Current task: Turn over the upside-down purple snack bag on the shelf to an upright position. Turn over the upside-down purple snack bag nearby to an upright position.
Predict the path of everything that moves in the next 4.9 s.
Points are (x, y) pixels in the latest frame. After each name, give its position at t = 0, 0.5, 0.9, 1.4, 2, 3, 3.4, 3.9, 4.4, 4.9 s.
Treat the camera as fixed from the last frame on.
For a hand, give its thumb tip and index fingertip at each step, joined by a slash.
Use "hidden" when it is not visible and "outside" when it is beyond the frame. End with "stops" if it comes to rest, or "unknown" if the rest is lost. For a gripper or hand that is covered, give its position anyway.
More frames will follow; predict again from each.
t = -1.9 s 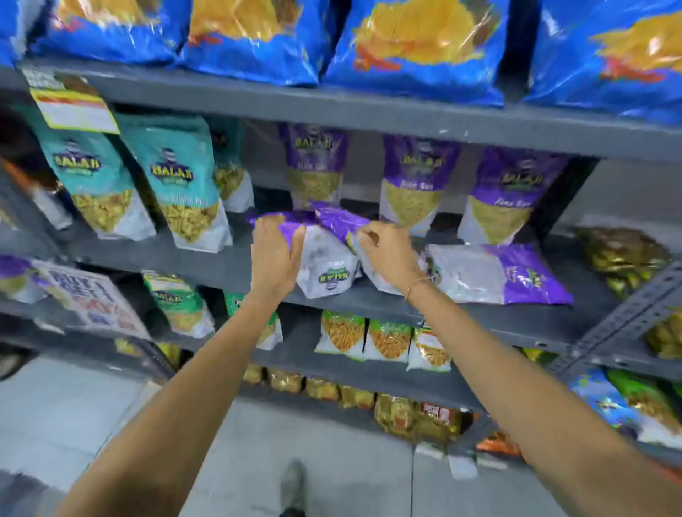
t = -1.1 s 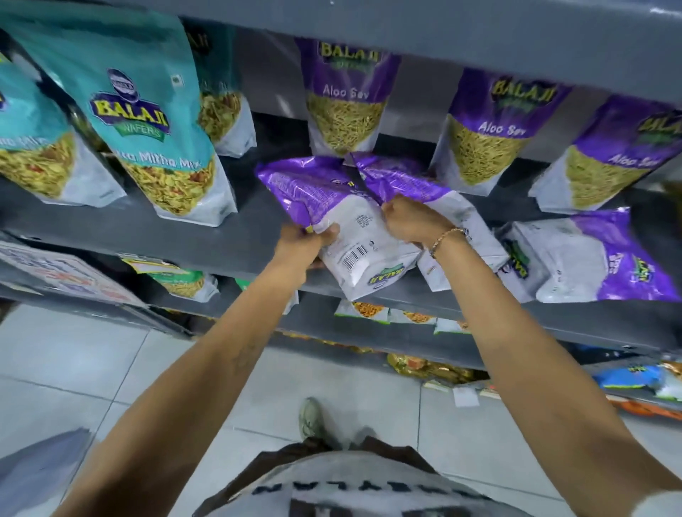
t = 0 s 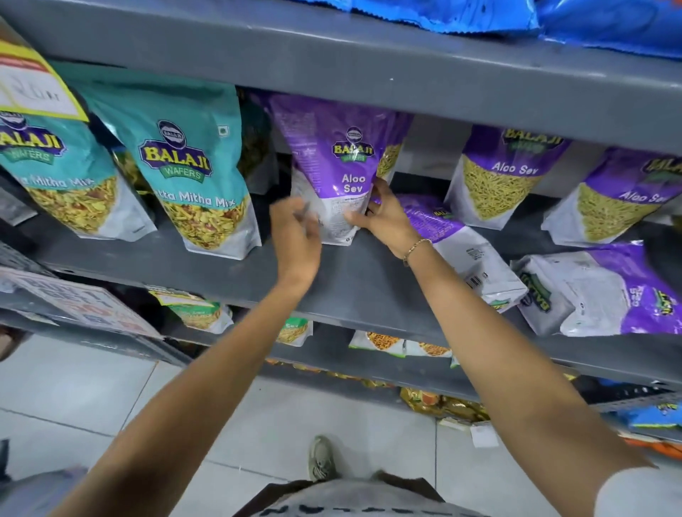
purple Aloo Sev snack bag: (334, 168) (321, 167) (327, 172) (332, 169) (328, 178) (320, 186) stops
purple Aloo Sev snack bag: (456, 248) (456, 248) (456, 248) (456, 248) (456, 248) (449, 258) (457, 242) (451, 200) stops
left hand: (309, 217)/(305, 209) (348, 217)/(291, 200) (328, 213)/(289, 190) (324, 221)/(301, 180) (320, 235)/(292, 196) (479, 260)/(437, 267) (469, 296)/(436, 261) (429, 236)/(408, 205) (447, 279)/(440, 252) (449, 242)/(408, 228)
right hand: (348, 219)/(358, 187) (369, 222)/(356, 200) (351, 215)/(368, 189) (337, 214)/(350, 191) (333, 239)/(352, 212) (493, 259)/(491, 270) (489, 300)/(487, 286) (450, 253)/(481, 220) (477, 250)/(475, 216) (484, 259)/(465, 233)

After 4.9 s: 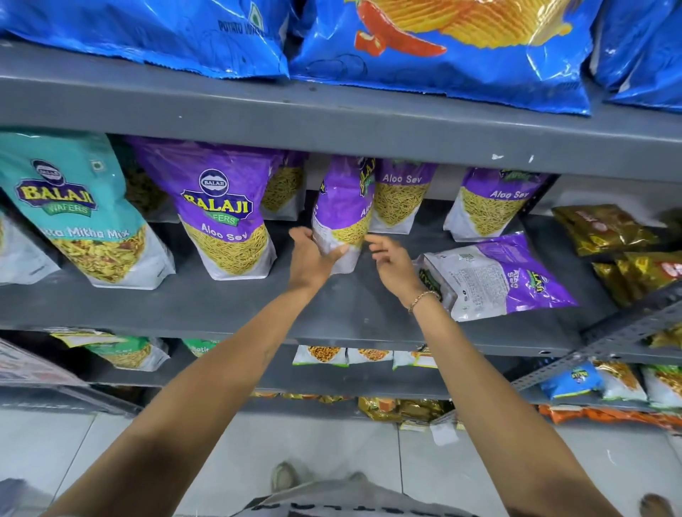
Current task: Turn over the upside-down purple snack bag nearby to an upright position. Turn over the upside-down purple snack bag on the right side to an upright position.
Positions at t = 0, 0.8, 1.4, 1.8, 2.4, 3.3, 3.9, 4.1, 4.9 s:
purple Aloo Sev snack bag: (496, 279) (496, 279) (496, 279) (486, 279) (509, 239) (467, 214) (449, 215) (452, 213) (459, 222)
left hand: (349, 249)/(314, 240) (332, 263)/(304, 233) (429, 261)/(425, 261) (463, 247)/(435, 268) (472, 301)/(447, 262) (483, 286)/(442, 255) (437, 268)/(421, 241) (438, 266)/(425, 237) (452, 290)/(419, 242)
right hand: (384, 261)/(366, 240) (345, 263)/(363, 229) (476, 271)/(477, 261) (486, 295)/(476, 304) (504, 295)/(535, 285) (483, 276)/(479, 252) (465, 264)/(483, 229) (460, 266)/(470, 230) (460, 289)/(470, 257)

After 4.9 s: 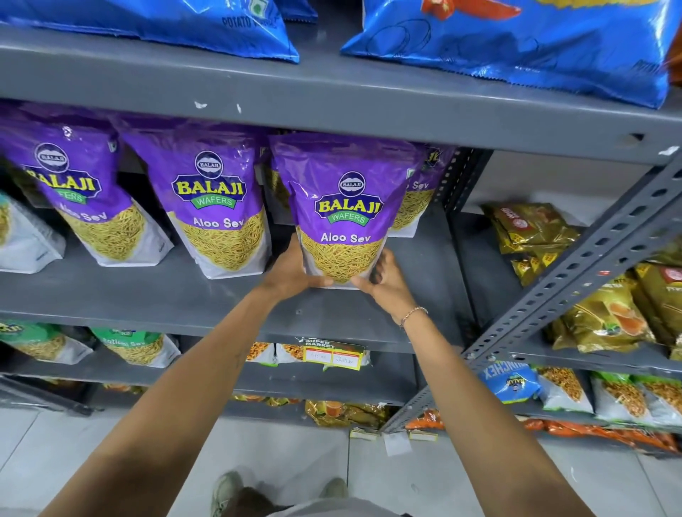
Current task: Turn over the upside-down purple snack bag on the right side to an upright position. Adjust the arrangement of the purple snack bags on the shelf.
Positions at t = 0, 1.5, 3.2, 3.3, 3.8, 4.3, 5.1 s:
purple Aloo Sev snack bag: (209, 198) (209, 198) (294, 212) (296, 212) (294, 212) (281, 211) (283, 203)
purple Aloo Sev snack bag: (343, 210) (422, 221) stops
left hand: (338, 281)/(313, 232) (340, 291)/(330, 266) (285, 269)/(268, 232) (285, 269)/(271, 232) (286, 269)/(272, 234) (281, 270)/(262, 230) (105, 253)/(72, 211)
right hand: (349, 281)/(366, 248) (427, 224)/(420, 217) unknown

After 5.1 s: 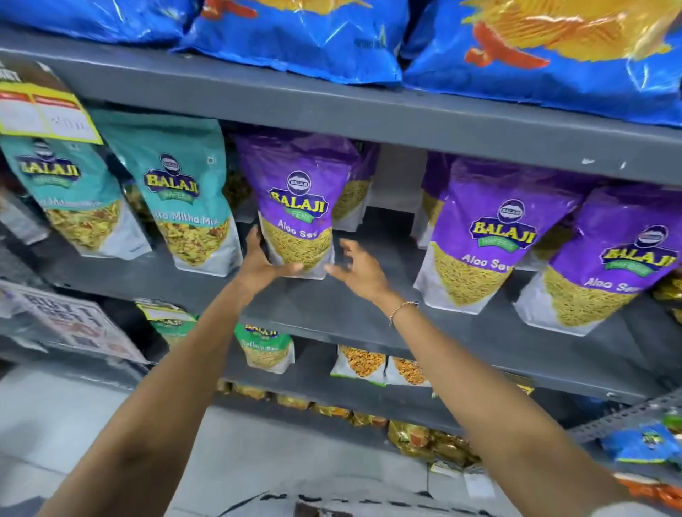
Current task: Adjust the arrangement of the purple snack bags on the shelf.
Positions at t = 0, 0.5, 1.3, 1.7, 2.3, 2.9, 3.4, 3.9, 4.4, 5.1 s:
purple Aloo Sev snack bag: (297, 207) (328, 210) (331, 209) (330, 209) (329, 209) (330, 211) stops
purple Aloo Sev snack bag: (490, 237) (490, 237) (490, 237) (490, 237) (490, 237) (493, 238) (479, 235) (474, 235) (468, 235) (454, 236)
left hand: (306, 266)/(264, 226) (326, 269)/(301, 231) (329, 270)/(313, 236) (329, 272)/(313, 236) (327, 270)/(312, 239) (330, 274)/(312, 239) (331, 275)/(314, 238) (332, 275)/(315, 238) (338, 291)/(315, 286) (446, 298)/(410, 275)
right hand: (324, 268)/(340, 244) (340, 266)/(353, 248) (395, 165)/(396, 148) unknown

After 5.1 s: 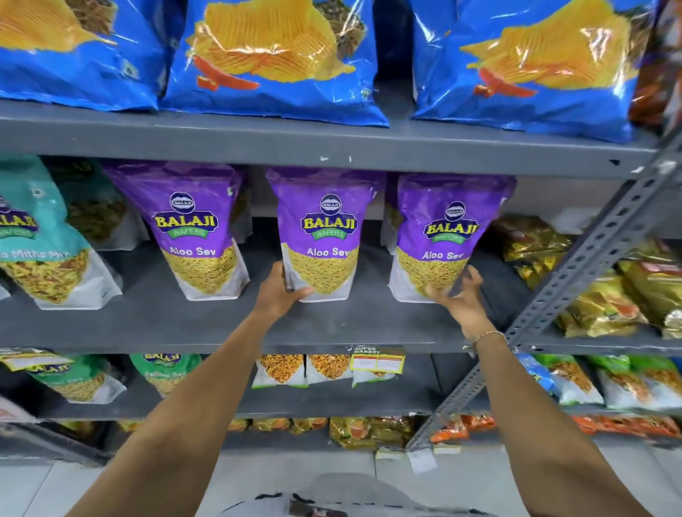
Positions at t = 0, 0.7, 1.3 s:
left hand: (317, 291)/(289, 275) (322, 290)/(296, 262) (321, 294)/(292, 269)
right hand: (420, 290)/(461, 268) (430, 296)/(448, 269) (428, 304)/(454, 273)

